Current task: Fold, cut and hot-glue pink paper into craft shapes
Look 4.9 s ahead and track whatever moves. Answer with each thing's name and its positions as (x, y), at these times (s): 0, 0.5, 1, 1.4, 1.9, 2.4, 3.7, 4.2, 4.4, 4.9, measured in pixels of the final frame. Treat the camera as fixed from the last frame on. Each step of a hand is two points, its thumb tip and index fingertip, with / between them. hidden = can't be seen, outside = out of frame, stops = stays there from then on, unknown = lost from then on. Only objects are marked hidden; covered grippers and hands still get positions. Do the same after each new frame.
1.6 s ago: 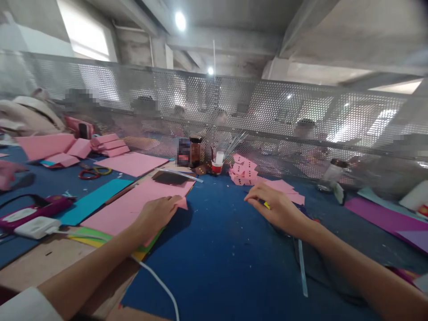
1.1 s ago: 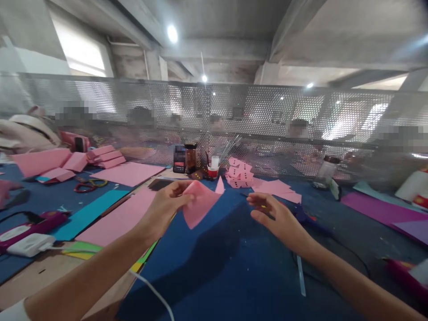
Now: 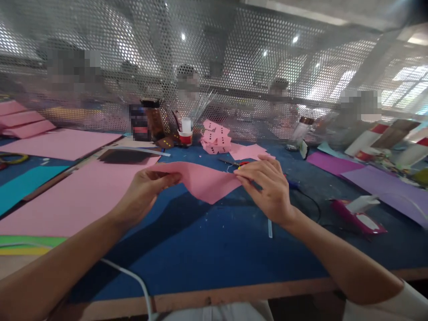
pink paper triangle: (206, 182) (196, 180) (194, 215) (188, 229) (189, 229) (188, 230) (204, 207) (204, 204) (204, 205) (204, 207)
left hand: (181, 175)/(181, 171) (171, 173)/(170, 170) (167, 183)/(169, 188) (196, 178)/(201, 180) (201, 179)/(202, 182) (197, 167)/(195, 167) (192, 231)/(193, 224) (190, 221)/(192, 223) (191, 222)/(191, 223) (186, 223)/(183, 226)
right hand: (242, 178)/(236, 176) (238, 199)/(223, 198) (226, 222)/(219, 226) (218, 241)/(214, 243) (221, 238)/(218, 243) (220, 240)/(216, 243) (222, 220)/(222, 222) (222, 217)/(220, 222) (221, 219)/(220, 224) (219, 223)/(222, 225)

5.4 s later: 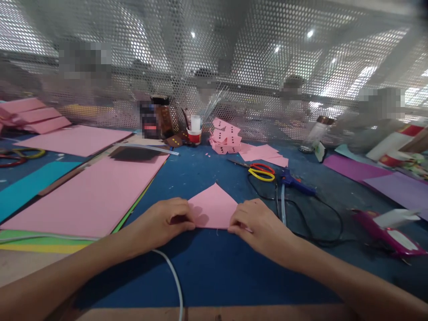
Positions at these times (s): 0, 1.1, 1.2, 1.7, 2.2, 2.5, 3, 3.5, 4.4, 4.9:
left hand: (197, 222)/(193, 227) (195, 225)/(190, 227) (195, 227)/(190, 227) (191, 232)/(188, 231) (185, 230)/(184, 230) (190, 222)/(189, 224) stops
right hand: (230, 227)/(234, 230) (231, 228)/(234, 232) (231, 228)/(234, 231) (231, 228)/(234, 231) (231, 228)/(235, 231) (234, 224)/(239, 228) (225, 229)/(224, 223) (235, 212)/(237, 219) (258, 176)/(254, 181) (236, 229)/(237, 228)

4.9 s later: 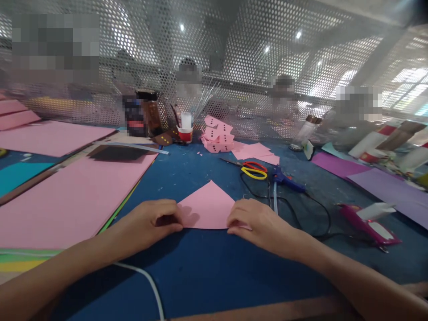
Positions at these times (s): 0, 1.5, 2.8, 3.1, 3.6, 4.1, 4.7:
left hand: (182, 225)/(180, 228) (168, 223)/(167, 226) (191, 229)/(190, 231) (193, 223)/(188, 228) (194, 222)/(187, 226) (187, 222)/(207, 225) (188, 238)/(207, 232)

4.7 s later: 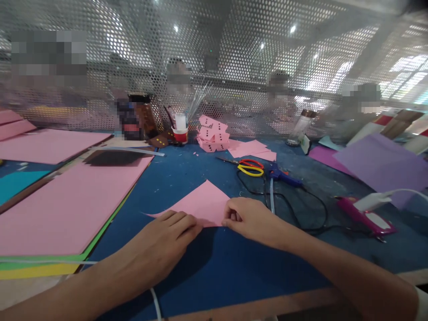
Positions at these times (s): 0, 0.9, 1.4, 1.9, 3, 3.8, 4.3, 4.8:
left hand: (185, 237)/(204, 230) (195, 236)/(214, 230) (193, 237)/(217, 229) (196, 237)/(217, 230) (193, 238)/(224, 224) (198, 233)/(232, 222) (203, 232)/(235, 225) (205, 229)/(237, 225)
right hand: (228, 222)/(229, 223) (234, 223)/(235, 225) (239, 222)/(239, 224) (243, 220)/(244, 224) (248, 219)/(253, 223) (254, 219)/(256, 222) (255, 218)/(257, 222) (256, 219)/(259, 224)

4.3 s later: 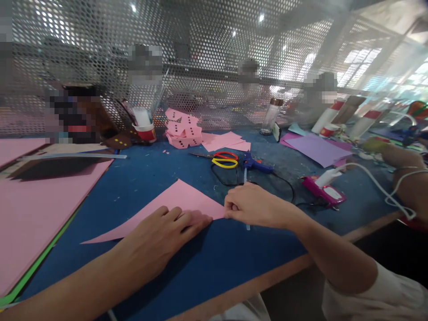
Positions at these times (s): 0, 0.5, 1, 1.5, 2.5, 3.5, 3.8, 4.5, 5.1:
pink paper triangle: (179, 203) (179, 203) (179, 203) (179, 202) (180, 203) (178, 204) (179, 207) (173, 210) (171, 211)
left hand: (175, 236)/(209, 221) (177, 231)/(212, 220) (177, 231)/(213, 219) (179, 231)/(214, 220) (181, 234)/(218, 218) (176, 235)/(204, 220) (158, 240)/(187, 232) (136, 235)/(131, 240) (132, 233)/(128, 238)
right hand: (228, 211)/(232, 214) (229, 212)/(233, 215) (222, 212)/(225, 213) (226, 211)/(229, 213) (236, 211)/(240, 214) (217, 218)/(215, 221) (215, 221)/(212, 224) (206, 231)/(200, 235) (194, 237)/(186, 237)

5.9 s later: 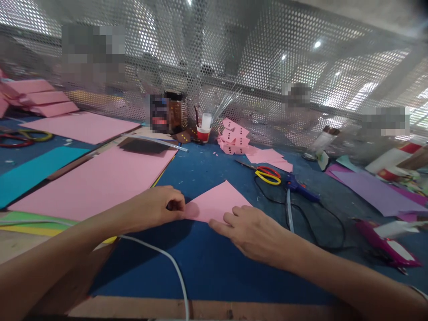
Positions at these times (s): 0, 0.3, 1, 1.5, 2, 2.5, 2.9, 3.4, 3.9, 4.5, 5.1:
left hand: (186, 213)/(182, 215) (185, 211)/(179, 214) (185, 213)/(176, 214) (185, 212)/(177, 215) (185, 212)/(174, 215) (179, 212)/(171, 215) stops
right hand: (231, 231)/(215, 226) (228, 232)/(215, 227) (221, 237)/(208, 224) (219, 236)/(205, 224) (216, 236)/(201, 223) (214, 233)/(197, 219) (202, 220)/(202, 219) (199, 217)/(201, 220) (201, 214)/(204, 219) (206, 217)/(204, 218) (211, 219)/(203, 218)

